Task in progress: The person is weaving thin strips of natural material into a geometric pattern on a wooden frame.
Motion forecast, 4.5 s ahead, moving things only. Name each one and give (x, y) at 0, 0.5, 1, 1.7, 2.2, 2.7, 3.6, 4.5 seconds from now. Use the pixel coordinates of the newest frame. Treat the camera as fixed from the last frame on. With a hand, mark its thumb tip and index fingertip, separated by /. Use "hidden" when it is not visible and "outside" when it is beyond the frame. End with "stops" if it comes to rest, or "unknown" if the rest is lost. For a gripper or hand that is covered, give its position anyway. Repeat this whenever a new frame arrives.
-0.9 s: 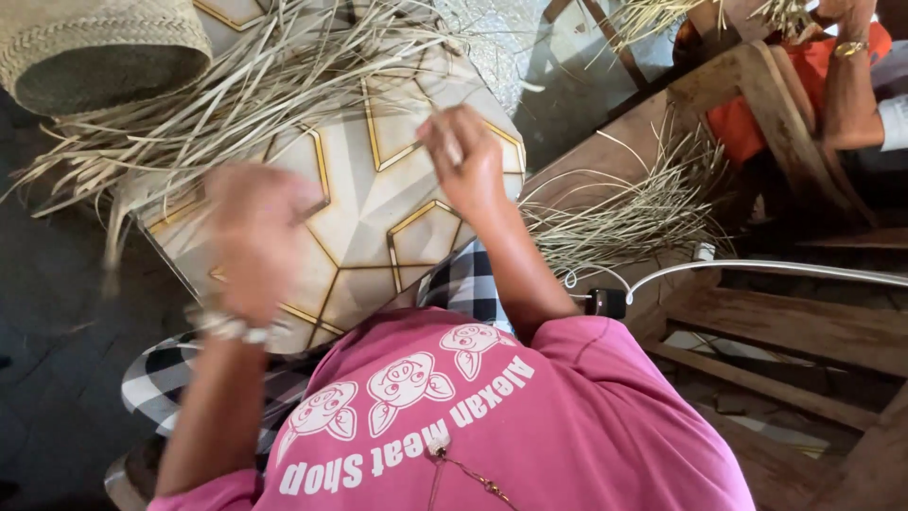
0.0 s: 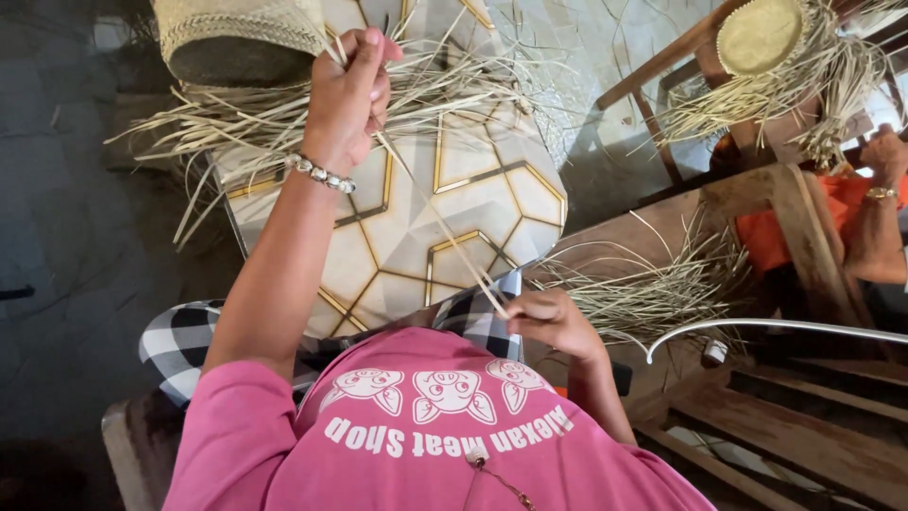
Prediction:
thin pale reed strip: (433, 210) (414, 210) (411, 202) (463, 175) (447, 159) (577, 235) (481, 184) (339, 164)
flat wooden stick: hidden hidden (562, 293) (594, 309) (620, 307) (637, 293) (570, 289) (605, 136)
left hand: (376, 31)/(395, 60) (338, 25)/(347, 37) (290, 11)/(290, 41) (145, 17)/(136, 27) unknown
right hand: (507, 329)/(503, 325) (523, 355)/(514, 356) (540, 320)/(534, 323) (582, 316)/(577, 319) (594, 310)/(592, 309) (612, 280)/(616, 281) (538, 298)/(537, 298) (568, 141)/(564, 137)

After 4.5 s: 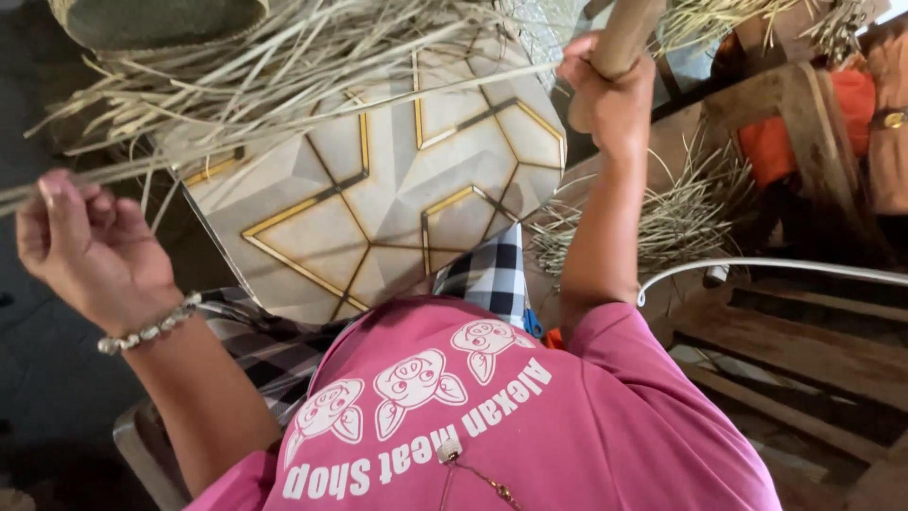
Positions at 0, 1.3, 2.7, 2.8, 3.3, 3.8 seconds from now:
flat wooden stick: (616, 50) (353, 51) (539, 254) (551, 221) (609, 63) outside
left hand: (56, 186)/(66, 188) (293, 124)/(253, 61) (347, 208)/(323, 203) (308, 238)/(281, 261) (396, 217)/(393, 202) (334, 150)/(254, 83)
right hand: (571, 60)/(567, 56) (403, 29)/(352, 35) (527, 243)/(521, 229) (539, 229)/(531, 222) (584, 61)/(629, 29) (529, 1)/outside

